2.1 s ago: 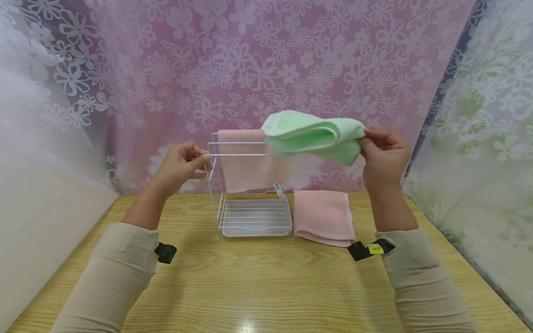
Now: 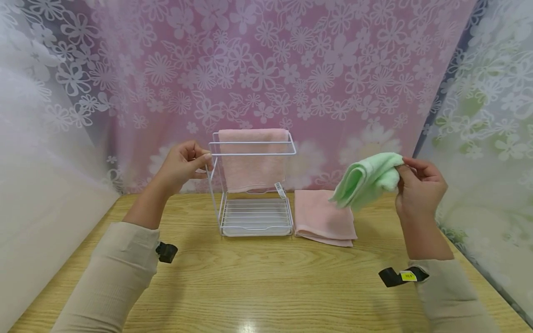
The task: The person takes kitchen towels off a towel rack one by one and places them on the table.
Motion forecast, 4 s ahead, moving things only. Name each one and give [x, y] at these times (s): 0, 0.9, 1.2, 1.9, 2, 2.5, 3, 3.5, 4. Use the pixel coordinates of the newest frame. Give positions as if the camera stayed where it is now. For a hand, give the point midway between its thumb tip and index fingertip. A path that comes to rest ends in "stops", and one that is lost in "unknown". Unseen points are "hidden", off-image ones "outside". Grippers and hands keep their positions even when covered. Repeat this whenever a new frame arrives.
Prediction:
green towel: [368, 179] [374, 205] [377, 212] [388, 217] [387, 215] [386, 217] [389, 216] [392, 218] [389, 226]
right hand: [402, 160] [403, 185] [405, 190] [409, 194] [409, 193] [409, 196] [419, 203] [423, 212] [425, 208]

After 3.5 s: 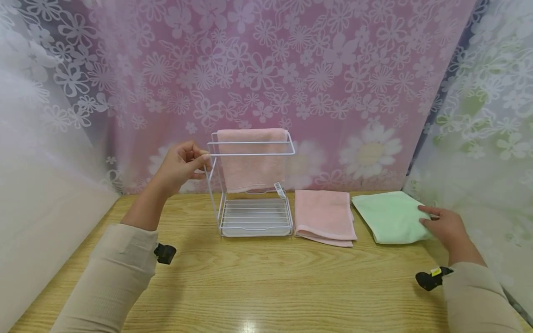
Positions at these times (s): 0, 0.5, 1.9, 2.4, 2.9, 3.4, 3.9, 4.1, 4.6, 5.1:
right hand: [424, 211] [426, 207] [385, 195] [376, 194] [367, 196] [358, 196] [350, 191] [346, 186] [327, 170] [306, 154]

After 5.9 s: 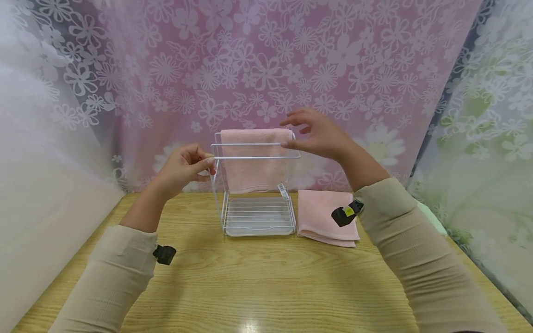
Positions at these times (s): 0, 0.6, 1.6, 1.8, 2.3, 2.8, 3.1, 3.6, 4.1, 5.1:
pink towel with tag: [256, 161] [256, 161] [256, 161] [256, 161] [256, 162] [259, 151] [262, 149] [266, 143] [268, 141] [289, 130]
right hand: [286, 136] [278, 129] [267, 132] [266, 133] [266, 132] [269, 123] [274, 121] [283, 118] [289, 117] [318, 117]

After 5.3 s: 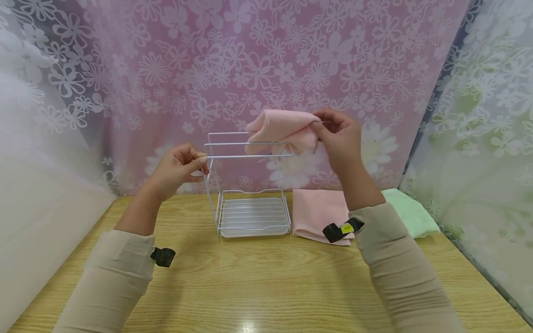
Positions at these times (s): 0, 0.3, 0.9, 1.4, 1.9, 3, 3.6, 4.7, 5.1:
pink towel with tag: [284, 130] [290, 133] [302, 134] [324, 136] [343, 152] [341, 196] [349, 216] [356, 228] [355, 242]
right hand: [316, 119] [324, 123] [343, 124] [368, 125] [382, 133] [370, 173] [377, 189] [378, 204] [379, 219]

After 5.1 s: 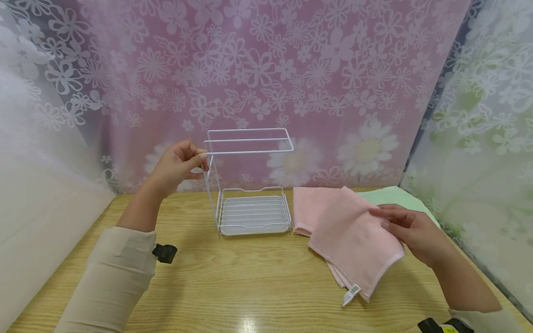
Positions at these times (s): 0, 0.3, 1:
pink towel with tag: [356, 240] [365, 247] [372, 258]
right hand: [380, 217] [394, 230] [405, 251]

